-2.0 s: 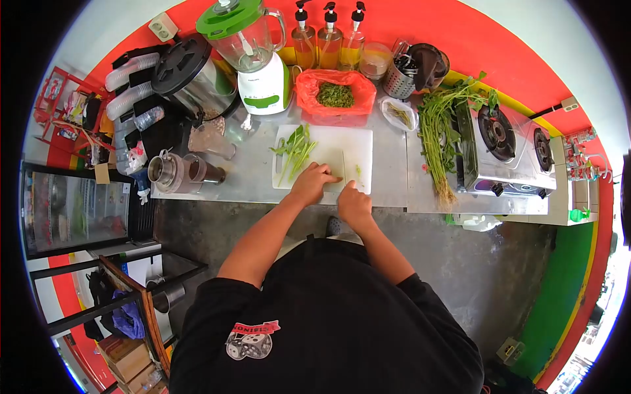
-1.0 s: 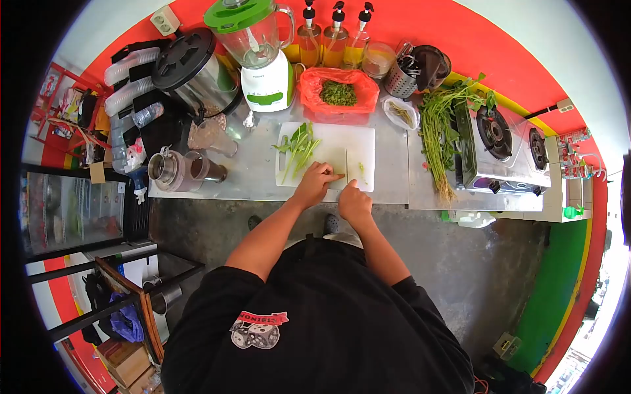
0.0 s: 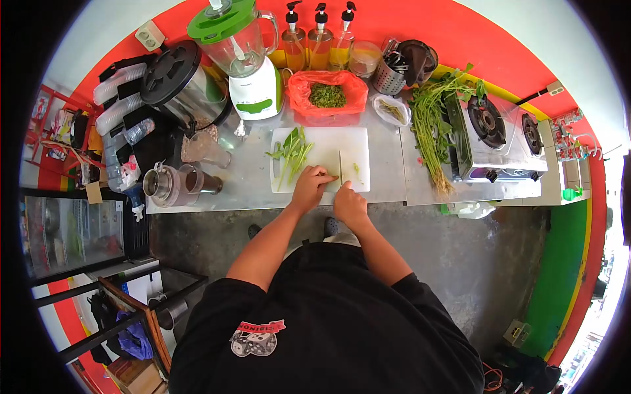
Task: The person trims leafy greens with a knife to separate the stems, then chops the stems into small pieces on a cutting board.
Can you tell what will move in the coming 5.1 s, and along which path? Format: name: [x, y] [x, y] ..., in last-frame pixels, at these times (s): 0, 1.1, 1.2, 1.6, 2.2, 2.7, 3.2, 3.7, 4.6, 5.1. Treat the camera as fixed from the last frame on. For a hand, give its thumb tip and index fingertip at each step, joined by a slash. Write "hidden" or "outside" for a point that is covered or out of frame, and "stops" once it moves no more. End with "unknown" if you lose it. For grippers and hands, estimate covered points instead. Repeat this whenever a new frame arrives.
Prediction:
left hand: [325, 182]/[336, 178] [328, 180]/[331, 178] [328, 181]/[330, 178] [327, 179]/[330, 177] [328, 180]/[329, 177] [328, 180]/[329, 177] [327, 180]/[329, 176] [327, 181]/[324, 176] stops

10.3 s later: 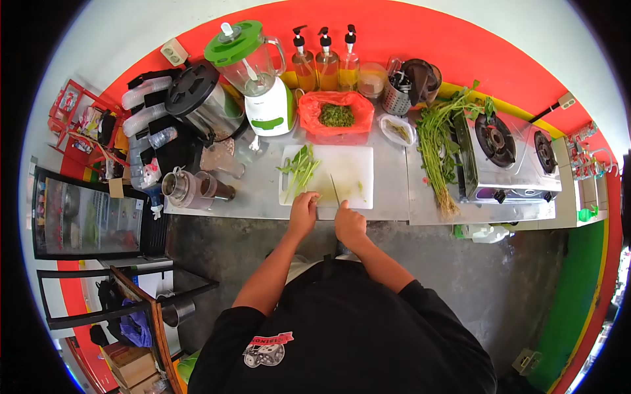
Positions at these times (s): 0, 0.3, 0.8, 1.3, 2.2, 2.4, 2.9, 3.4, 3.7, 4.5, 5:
kitchen knife with steel blade: [336, 194] [351, 198] [361, 196] [364, 180] [356, 176] [352, 181] [359, 181] [357, 185] [357, 179] [369, 191] [374, 167]
left hand: [314, 204]/[318, 197] [321, 207]/[325, 202] [319, 204]/[321, 198] [320, 204]/[322, 200] [319, 202]/[322, 199] [319, 202]/[323, 199] [320, 204]/[323, 201] [326, 203]/[334, 191] [351, 205]/[368, 190] [345, 191]/[356, 169] [330, 203]/[332, 187]
right hand: [342, 221]/[347, 210] [363, 220]/[367, 212] [380, 212]/[380, 205] [384, 187]/[383, 181] [367, 196]/[369, 190] [358, 201]/[365, 198] [361, 197]/[368, 198] [363, 201]/[368, 201] [364, 196]/[368, 195] [377, 205]/[383, 204] [381, 180]/[384, 181]

